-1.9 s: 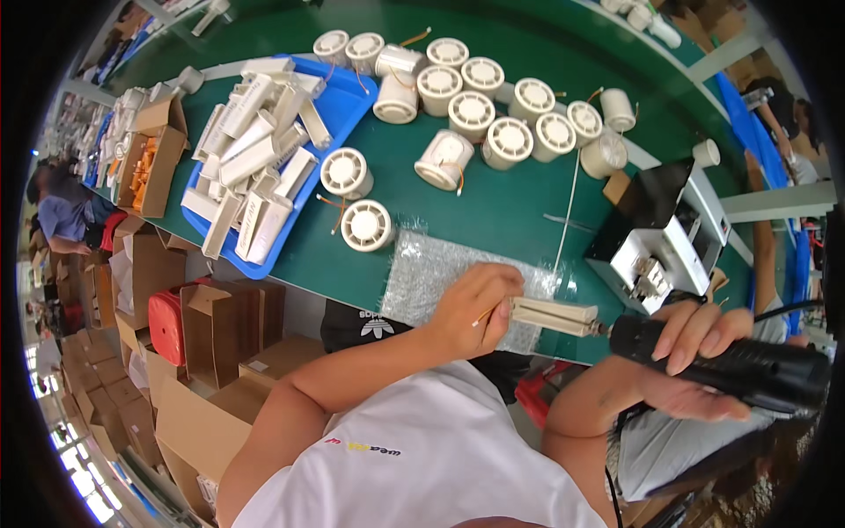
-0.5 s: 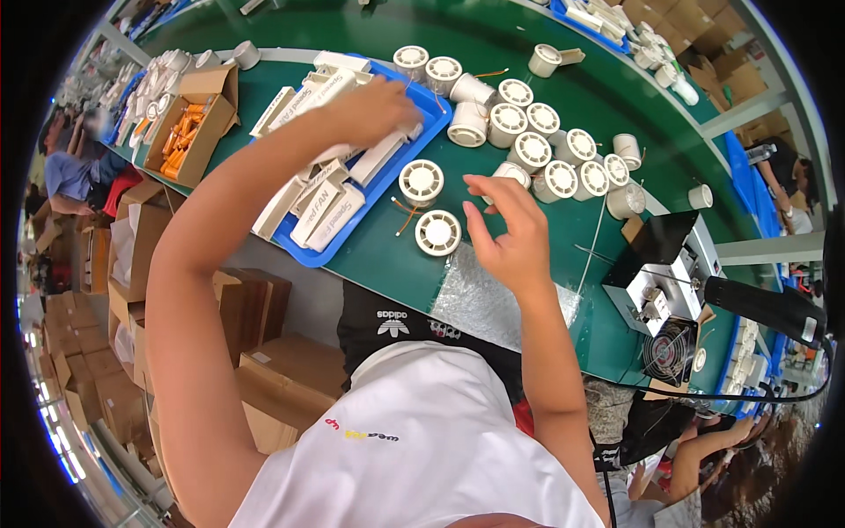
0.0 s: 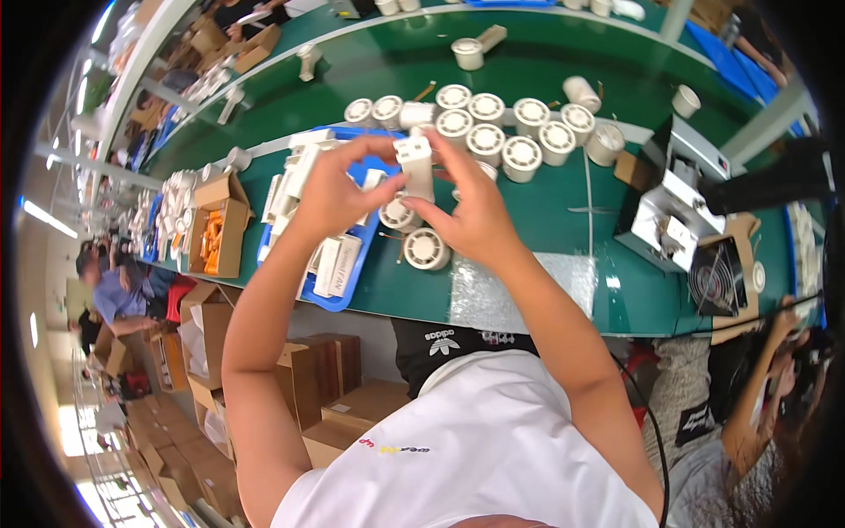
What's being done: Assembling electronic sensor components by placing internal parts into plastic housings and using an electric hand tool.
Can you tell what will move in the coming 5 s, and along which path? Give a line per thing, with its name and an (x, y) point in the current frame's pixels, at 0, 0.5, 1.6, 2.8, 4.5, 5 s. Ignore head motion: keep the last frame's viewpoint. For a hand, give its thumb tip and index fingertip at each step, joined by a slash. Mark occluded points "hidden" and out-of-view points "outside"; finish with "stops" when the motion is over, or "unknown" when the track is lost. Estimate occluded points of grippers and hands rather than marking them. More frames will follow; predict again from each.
black electric screwdriver: (766, 182) (766, 182) (766, 182) (766, 182) (790, 248) (742, 277)
round white fan head: (425, 248) (439, 226) (527, 286) (527, 284) (539, 287) (543, 285)
white plastic handle housing: (416, 166) (589, 273) (585, 300) (554, 289) (575, 274) (576, 274)
left hand: (399, 183)/(395, 150) (444, 260)/(455, 215) (544, 306)/(544, 254) (532, 306)/(531, 261) (529, 264)/(529, 268) (527, 261)/(538, 264)
right hand: (414, 196)/(427, 136) (568, 288)/(593, 255) (565, 317)/(602, 278) (532, 297)/(532, 266) unknown

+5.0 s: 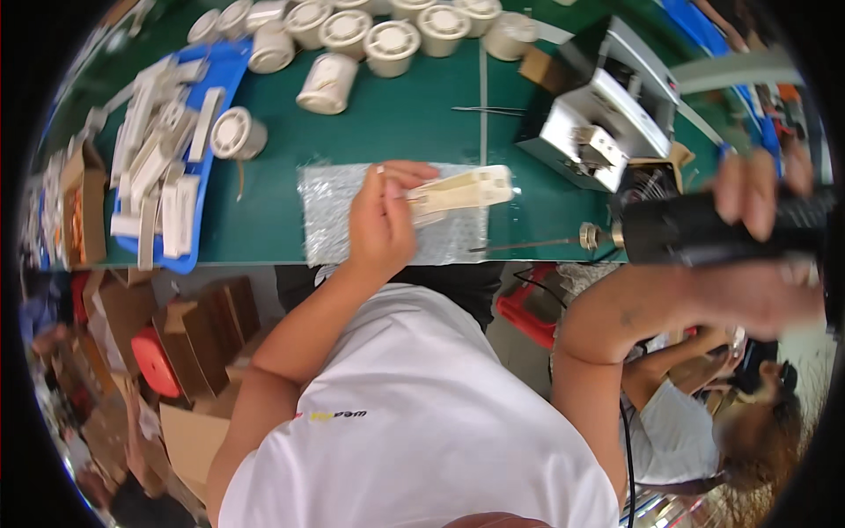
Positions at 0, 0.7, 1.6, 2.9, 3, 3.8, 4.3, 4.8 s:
black electric screwdriver: (720, 227) (621, 169) (753, 147) (693, 225) (696, 214) (713, 224) (661, 192) (713, 231)
round white fan head: (417, 206) (421, 209) (409, 205) hidden hidden (432, 205) (402, 87) (380, 7)
white plastic handle housing: (459, 191) (478, 196) (442, 188) (483, 210) (478, 206) (478, 191) (491, 206) (491, 213)
left hand: (392, 178)/(408, 180) (392, 184)/(409, 188) (401, 175)/(417, 178) (423, 186)/(442, 192) (419, 186)/(437, 191) (412, 175)/(432, 180) (419, 182)/(432, 186) (442, 198)/(442, 187)
right hand: (814, 189)/(750, 108) (828, 285)/(722, 80) unknown

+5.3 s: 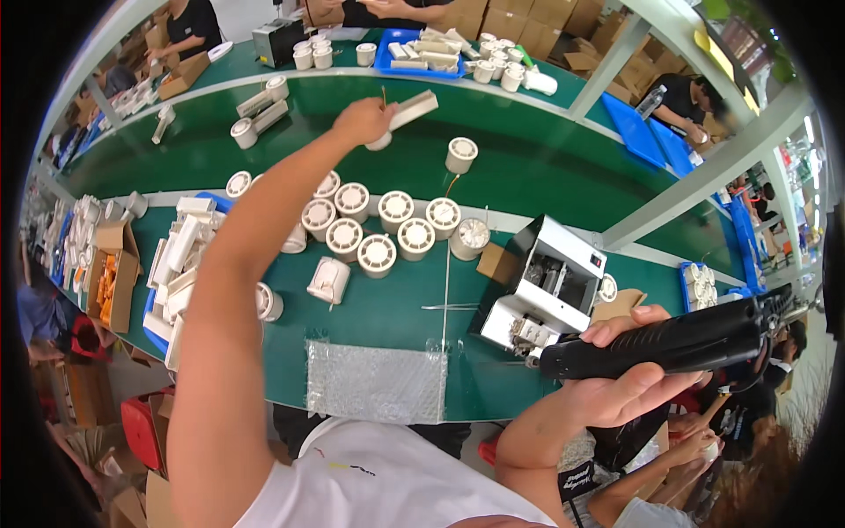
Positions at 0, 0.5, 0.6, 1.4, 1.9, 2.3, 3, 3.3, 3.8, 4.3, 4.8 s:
black electric screwdriver: (660, 343) (650, 311) (650, 311) (650, 311) (650, 311) (650, 311) (650, 311) (650, 311) (650, 311) (650, 311) (638, 302)
round white fan head: (378, 137) (377, 104) (377, 98) (377, 98) hidden hidden hidden hidden hidden hidden hidden
white plastic handle housing: (412, 108) (409, 93) (408, 90) (408, 90) hidden hidden hidden hidden hidden hidden hidden
round white fan head: (461, 154) (444, 89) (420, 122) (277, 387) (298, 375) (355, 381) (377, 393) (382, 398) (377, 399) (370, 388) (380, 385)
white plastic handle housing: hidden hidden hidden (221, 254) (346, 377) (398, 378) (395, 383) (395, 375) (394, 390) (415, 394) (418, 384)
left hand: (399, 110)/(378, 115) (449, 97)/(450, 69) (304, 64)/(317, 41) (264, 370)/(276, 365) (299, 368)/(293, 357) (380, 394)/(360, 355) (396, 405)/(386, 362) (398, 409)/(389, 368) (394, 411)/(390, 360) (388, 409)/(382, 384) (379, 373)/(376, 372)
right hand: (667, 382)/(708, 319) (460, 375)/(481, 372) (348, 340)/(335, 319) (232, 262)/(218, 237) (362, 389)/(361, 362) (405, 390)/(409, 343) (387, 396)/(379, 354) (386, 396)/(384, 357) (382, 400)/(380, 372) (389, 405)/(396, 377) (558, 324)/(641, 307)

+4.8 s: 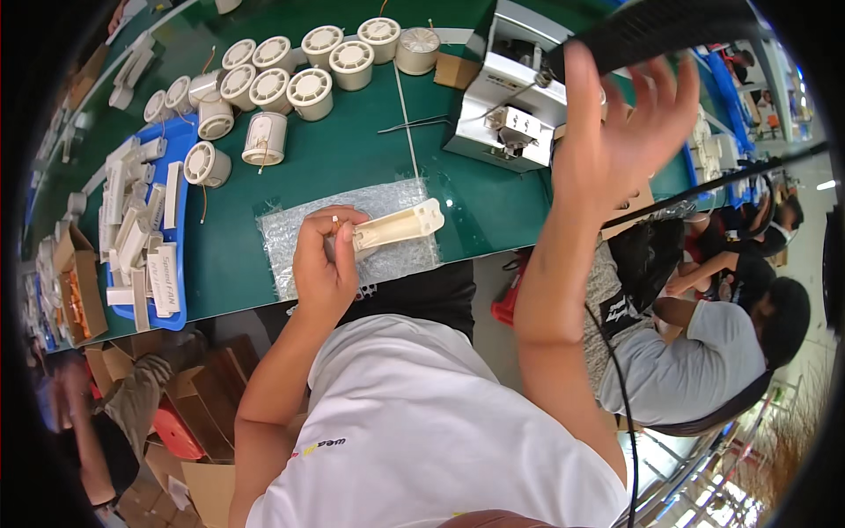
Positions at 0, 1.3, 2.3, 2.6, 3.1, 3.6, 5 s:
black electric screwdriver: (647, 33) (548, 120) (635, 55) (637, 94) (540, 120) (558, 137) (587, 138)
round white fan head: (354, 243) (373, 233) (369, 229) (367, 232) (378, 228) (375, 230) hidden
white plastic handle housing: (397, 226) (407, 203) (399, 195) (401, 193) (403, 194) (404, 197) (421, 205)
left hand: (347, 225)/(343, 226) (339, 210)/(341, 210) (333, 207)/(338, 208) (332, 209)/(337, 211) (342, 205)/(343, 208) (347, 208)/(349, 209) (359, 210)/(361, 210)
right hand: (552, 71)/(650, 56) (751, 157)/(596, 67) (720, 21)/(694, 7) (741, 80)/(656, 22) (735, 164)/(550, 25) (751, 192)/(613, 62) (746, 188)/(610, 65)

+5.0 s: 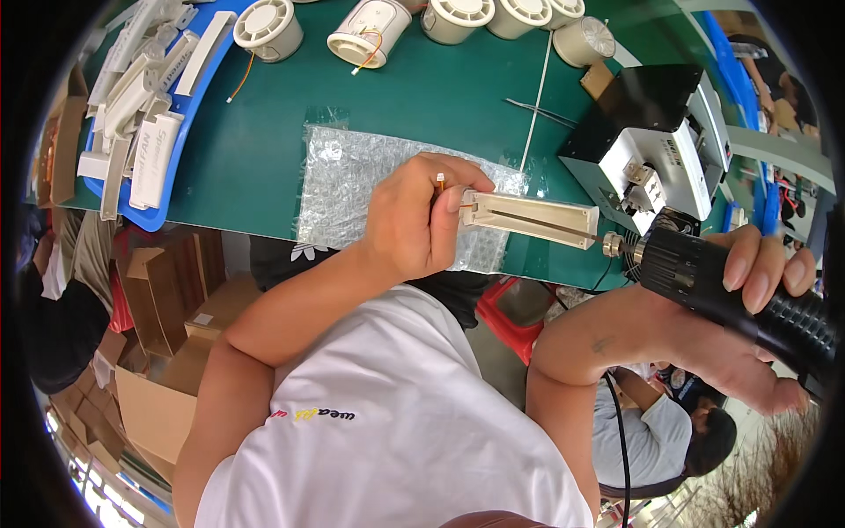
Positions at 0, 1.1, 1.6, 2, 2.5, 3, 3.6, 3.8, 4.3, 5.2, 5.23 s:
black electric screwdriver: (733, 293) (735, 279) (738, 293) (742, 265) (777, 268) hidden hidden hidden hidden hidden hidden
round white fan head: outside outside outside outside outside outside (297, 219) (400, 257) (445, 222) (423, 212) (423, 209)
white plastic handle housing: (205, 53) (205, 53) (205, 53) (205, 53) (205, 53) (204, 76) (565, 173) (572, 360) (529, 214) (487, 212) (494, 204)
right hand: (786, 421)/(792, 281) (798, 398)/(801, 272) (770, 408)/(799, 290) (771, 375)/(779, 297) (818, 295)/(817, 284) (216, 56)/(207, 60) (477, 193)/(574, 137) (471, 360)/(614, 341) (464, 246)/(522, 181) (431, 235)/(443, 181) (431, 229)/(443, 177)

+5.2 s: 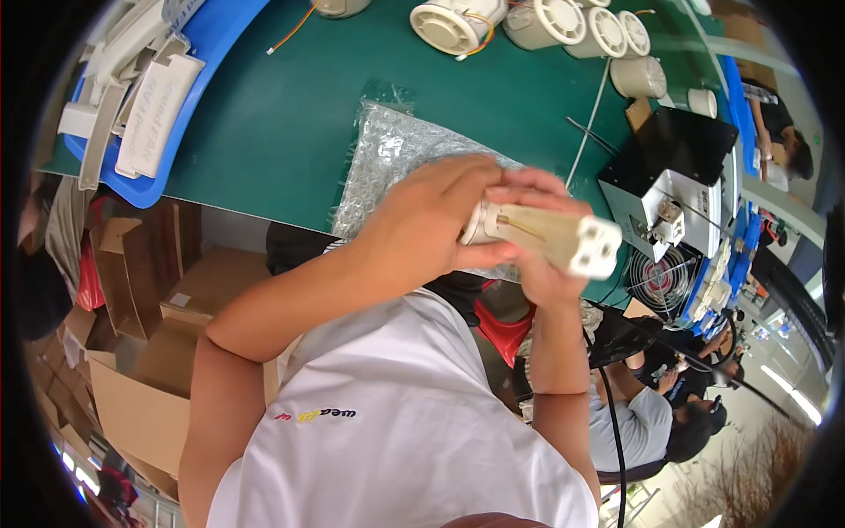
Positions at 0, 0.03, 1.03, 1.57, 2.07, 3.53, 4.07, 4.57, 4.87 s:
black electric screwdriver: (792, 306) (792, 306) (770, 395) (778, 331) (750, 352) (741, 386) (778, 326) (738, 341) (734, 358)
round white fan head: (481, 222) (482, 219) hidden hidden hidden (522, 227) hidden hidden hidden
white plastic handle housing: (554, 238) (560, 230) (568, 247) (573, 251) (586, 257) (572, 229) (574, 233) (591, 251) (594, 262)
left hand: (504, 261)/(509, 176) (510, 260)/(510, 173) (538, 225)/(537, 224) (540, 200)/(534, 211) (540, 198)/(550, 208) (537, 191)/(540, 196) (545, 198)/(548, 206) (553, 204)/(554, 215) (558, 208)/(557, 219)
right hand: (493, 249)/(513, 196) (493, 244)/(512, 191) (778, 409)/(781, 404) (800, 357)/(798, 311) (755, 465)/(801, 340) (752, 457)/(787, 409) (799, 362)/(801, 316) (766, 436)/(789, 347) (740, 442)/(771, 369)

